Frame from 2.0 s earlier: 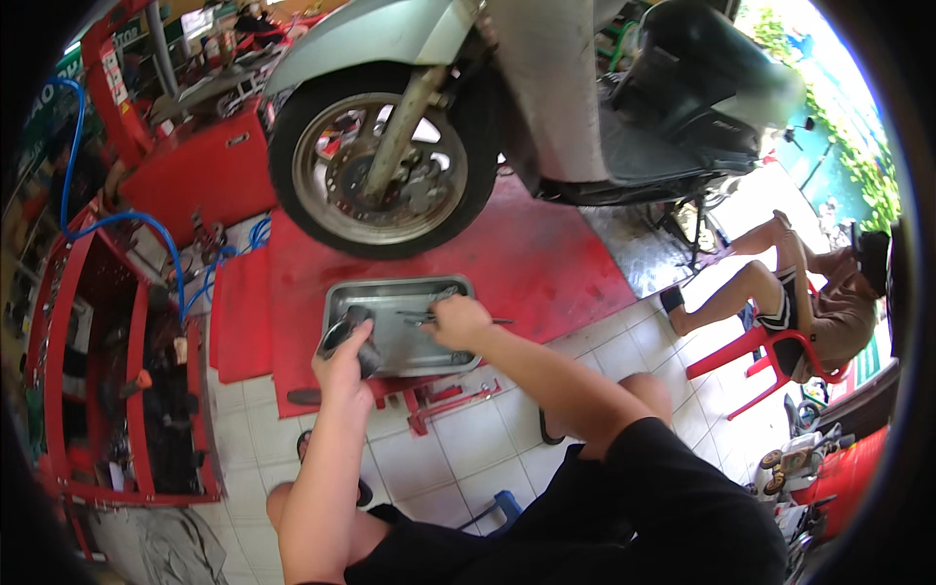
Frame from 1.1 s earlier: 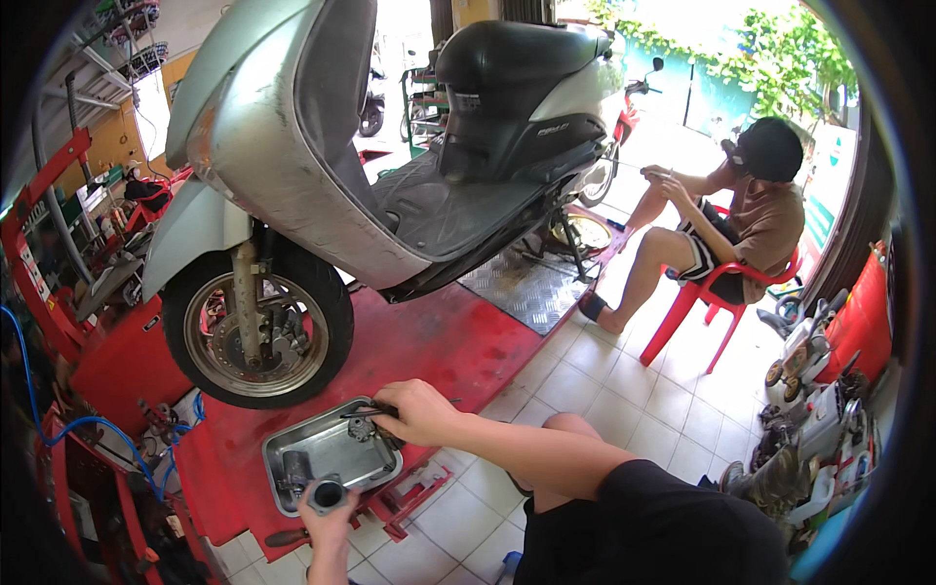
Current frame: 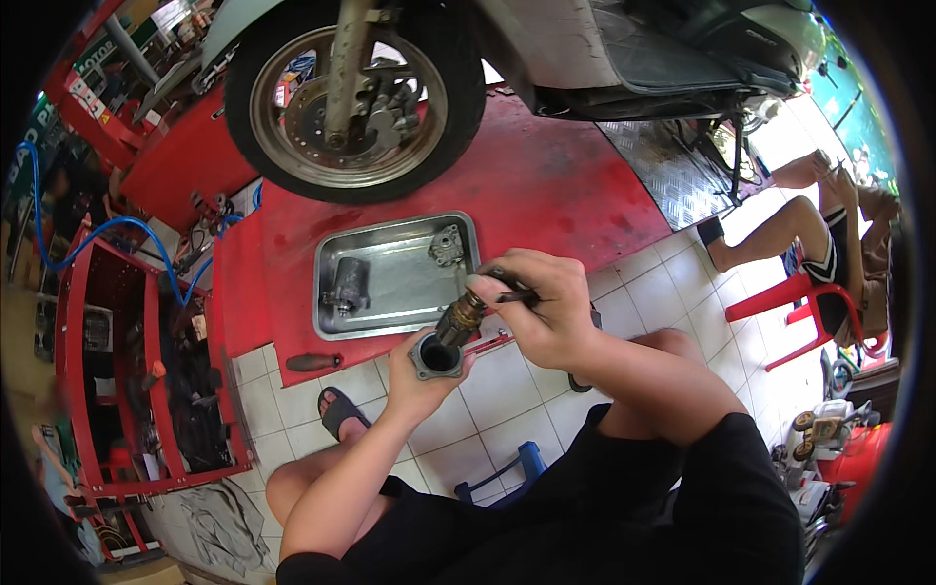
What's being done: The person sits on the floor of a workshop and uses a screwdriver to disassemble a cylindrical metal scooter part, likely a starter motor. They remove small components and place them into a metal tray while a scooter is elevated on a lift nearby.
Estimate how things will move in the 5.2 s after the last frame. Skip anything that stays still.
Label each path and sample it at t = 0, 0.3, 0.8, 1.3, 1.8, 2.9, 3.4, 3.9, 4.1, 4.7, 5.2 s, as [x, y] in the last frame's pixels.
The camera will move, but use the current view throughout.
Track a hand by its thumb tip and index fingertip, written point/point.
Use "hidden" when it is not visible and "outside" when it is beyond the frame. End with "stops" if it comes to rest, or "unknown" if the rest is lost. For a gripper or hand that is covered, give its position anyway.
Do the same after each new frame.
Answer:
cylindrical metal motor housing: [437, 355] [431, 355] [423, 359] [423, 358] [432, 373] [432, 409] [425, 409] [374, 364] [387, 367] [380, 350] [401, 346]
motor armature with copper windings: [461, 317] [432, 341] [421, 355] [424, 357] [429, 370] [433, 406] [428, 406] [346, 339] [358, 338] [365, 325] [415, 311]
cast metal motor end cap: [448, 246] [448, 246] [448, 246] [448, 246] [448, 246] [448, 246] [448, 246] [448, 246] [441, 248] [428, 255] [434, 261]
long black screwdriver shaft: [512, 294] [475, 330] [457, 375] [468, 384] [459, 387] [491, 411] [484, 402] [488, 251] [478, 250] [458, 251] [489, 262]
left hand: [473, 362]/[457, 338] [468, 360]/[450, 331] [464, 372]/[445, 337] [463, 370]/[441, 330] [465, 386]/[446, 341] [462, 425]/[457, 379] [461, 422]/[447, 383] [381, 335]/[372, 329] [394, 337]/[385, 331] [405, 334]/[391, 318] [422, 346]/[395, 317]
right hand: [477, 290]/[482, 279] [445, 318]/[449, 310] [433, 357]/[428, 343] [439, 369]/[433, 358] [443, 376]/[432, 369] [459, 424]/[441, 415] [444, 421]/[425, 404] [474, 258]/[468, 246] [458, 260]/[462, 241] [429, 267]/[448, 235] [465, 247]/[453, 255]

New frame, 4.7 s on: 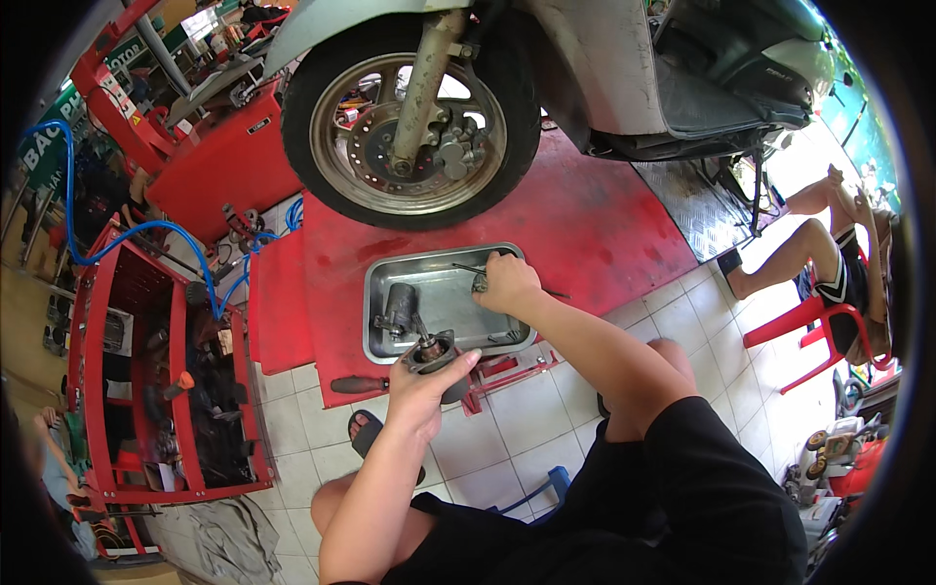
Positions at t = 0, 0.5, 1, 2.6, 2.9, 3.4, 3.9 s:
cylindrical metal motor housing: [443, 373] [468, 369] [479, 371] [484, 382] stops
motor armature with copper windings: [430, 348] [482, 336] [507, 348] hidden hidden hidden hidden
cast metal motor end cap: [481, 282] [517, 290] [535, 327] [520, 355] [526, 358] stops
long black screwdriver shaft: [507, 279] [554, 291] [567, 311] [561, 334] [564, 355] stops
left hand: [470, 357]/[455, 342] [490, 369]/[461, 341] [508, 382]/[486, 350] [498, 393]/[488, 360] [499, 395]/[493, 363] [508, 392]/[488, 356] [507, 393]/[488, 359]
right hand: [479, 293]/[498, 263] [535, 277]/[520, 284] [547, 336]/[511, 311] [527, 393]/[516, 343] [519, 377]/[512, 360] [519, 370]/[509, 354] [516, 367]/[509, 362]

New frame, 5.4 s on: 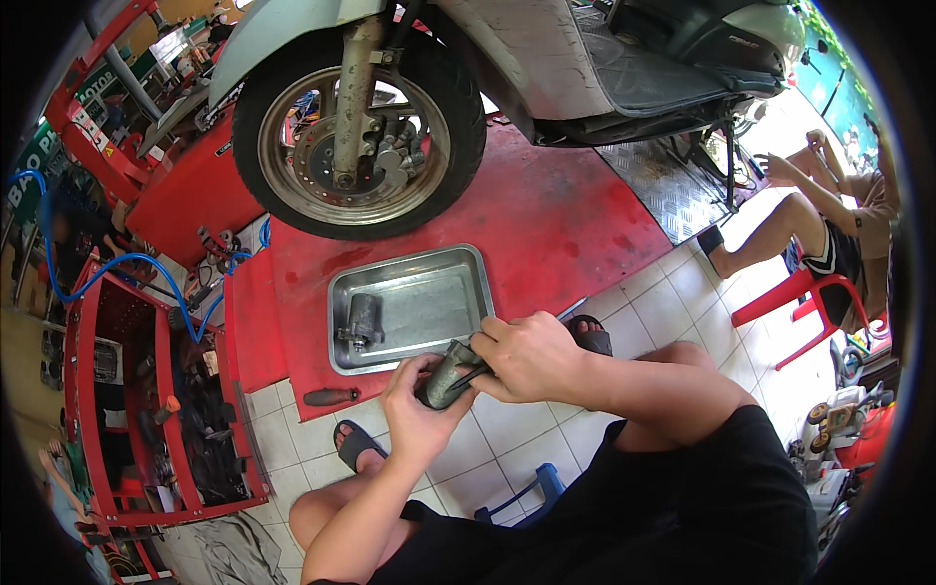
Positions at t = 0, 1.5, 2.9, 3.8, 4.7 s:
cylindrical metal motor housing: [446, 380] [451, 396] [479, 459] [359, 393] [435, 394]
cast metal motor end cap: [467, 355] [470, 361] [469, 415] [342, 369] [404, 376]
long black screwdriver shaft: [505, 352] [501, 350] [511, 388] [475, 313] [487, 286]
left hand: [469, 388]/[441, 360] [406, 353]/[453, 358] [496, 447]/[490, 352] [289, 363]/[347, 340] [377, 358]/[423, 350]
right hand: [474, 380]/[493, 352] [476, 365]/[494, 358] [502, 437]/[499, 410] [468, 339]/[455, 333] [452, 332]/[453, 318]

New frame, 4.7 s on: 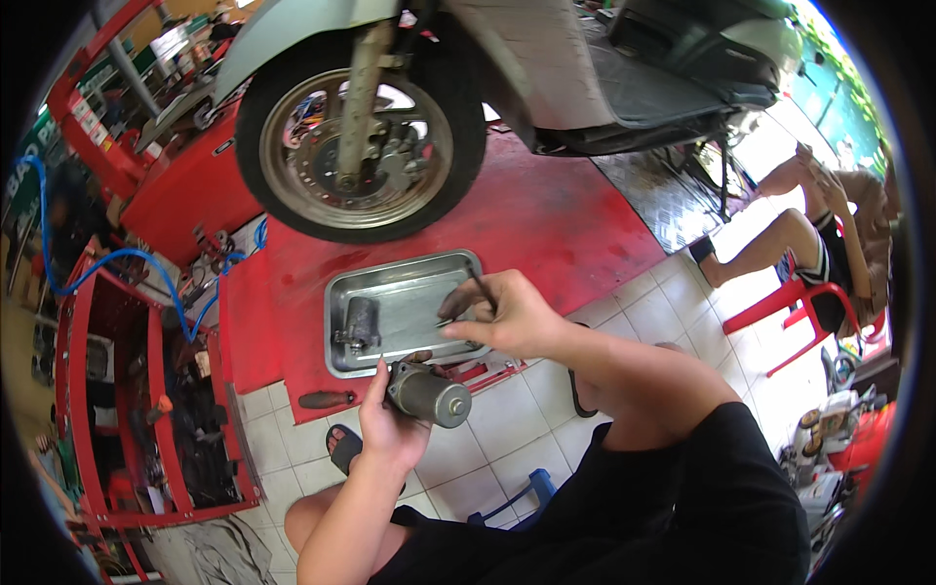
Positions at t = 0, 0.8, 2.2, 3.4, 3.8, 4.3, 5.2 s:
cylindrical metal motor housing: [431, 398] [444, 387] [464, 393] [456, 401] [454, 402] [466, 398] [450, 376]
cast metal motor end cap: [401, 380] [430, 369] [435, 387] [435, 387] [439, 385] [444, 389] [428, 388]
long black screwdriver shaft: [484, 291] [457, 372] [469, 316] [491, 390] [495, 384] [493, 347] [479, 327]
left hand: [374, 362]/[419, 354] [403, 361]/[437, 352] [411, 367]/[447, 359] [410, 371]/[453, 364] [414, 371]/[457, 365] [421, 373]/[457, 365] [411, 363]/[443, 354]
right hand: [450, 335]/[451, 322] [454, 392]/[447, 372] [467, 332]/[457, 323] [483, 401]/[466, 390] [488, 396]/[469, 381] [470, 365]/[462, 340] [468, 348]/[452, 307]

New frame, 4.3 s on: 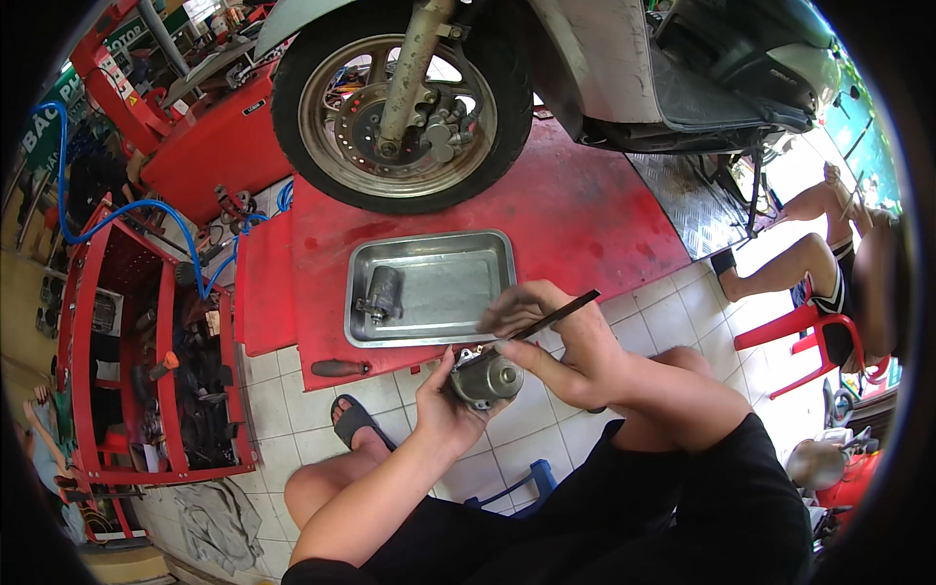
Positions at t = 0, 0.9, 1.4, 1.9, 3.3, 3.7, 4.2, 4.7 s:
cylindrical metal motor housing: [487, 379] [472, 355] [472, 359] [481, 363] [474, 373] stops
cast metal motor end cap: [467, 367] [448, 364] [449, 359] [459, 359] stops
long black screwdriver shaft: [532, 328] [517, 306] [521, 326] [530, 332] [522, 337] [521, 348] [526, 359] [538, 363]
left hand: [445, 349]/[481, 344] [435, 338]/[468, 331] [437, 339]/[470, 332] [445, 341]/[481, 335] [439, 347]/[473, 342] stops
right hand: [507, 343]/[502, 317] [504, 326]/[493, 283] [510, 346]/[502, 309] [508, 355]/[506, 300] [510, 349]/[507, 331] [512, 364]/[504, 351] [519, 373]/[502, 363] [524, 370]/[513, 374]

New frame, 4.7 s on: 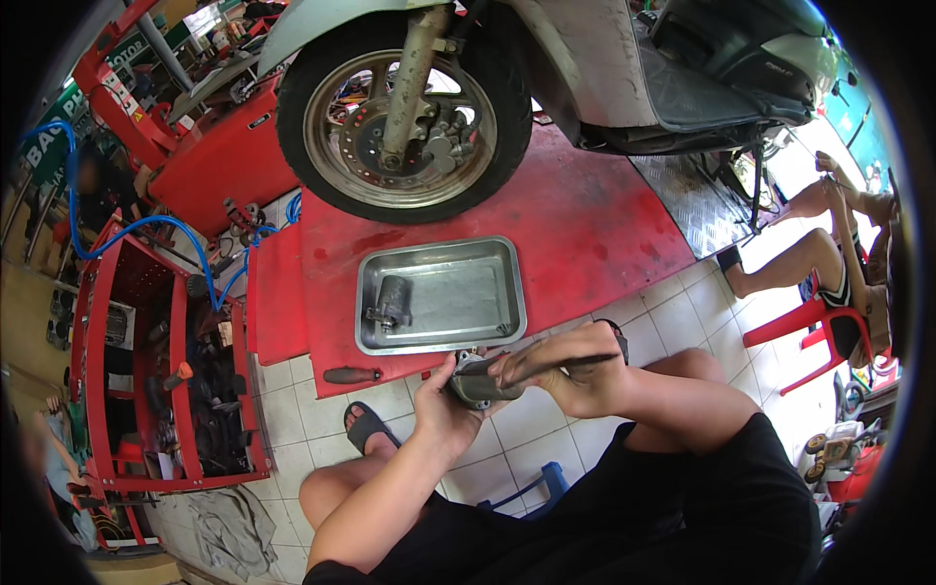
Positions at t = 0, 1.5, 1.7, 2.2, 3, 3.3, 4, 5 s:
cylindrical metal motor housing: [484, 383] [410, 338] [408, 337] [411, 337] [418, 367] [424, 360] [467, 380] [478, 390]
cast metal motor end cap: [464, 369] [383, 327] [381, 326] [387, 324] [406, 334] [411, 331] [457, 348] [466, 359]
long black screwdriver shaft: [541, 366] [527, 300] [529, 300] [525, 302] [498, 288] [510, 316] [528, 328] [531, 341]
left hand: [449, 353]/[485, 349] [369, 325]/[403, 297] [367, 323]/[406, 296] [369, 324]/[410, 298] [378, 324]/[426, 306] [381, 326]/[428, 308] [436, 337]/[483, 334] [446, 343]/[492, 343]
right hand: [528, 373]/[517, 378] [508, 328]/[504, 318] [509, 330]/[507, 321] [512, 323]/[509, 318] [494, 303]/[493, 283] [501, 327]/[488, 313] [511, 365]/[499, 343] [519, 372]/[508, 361]

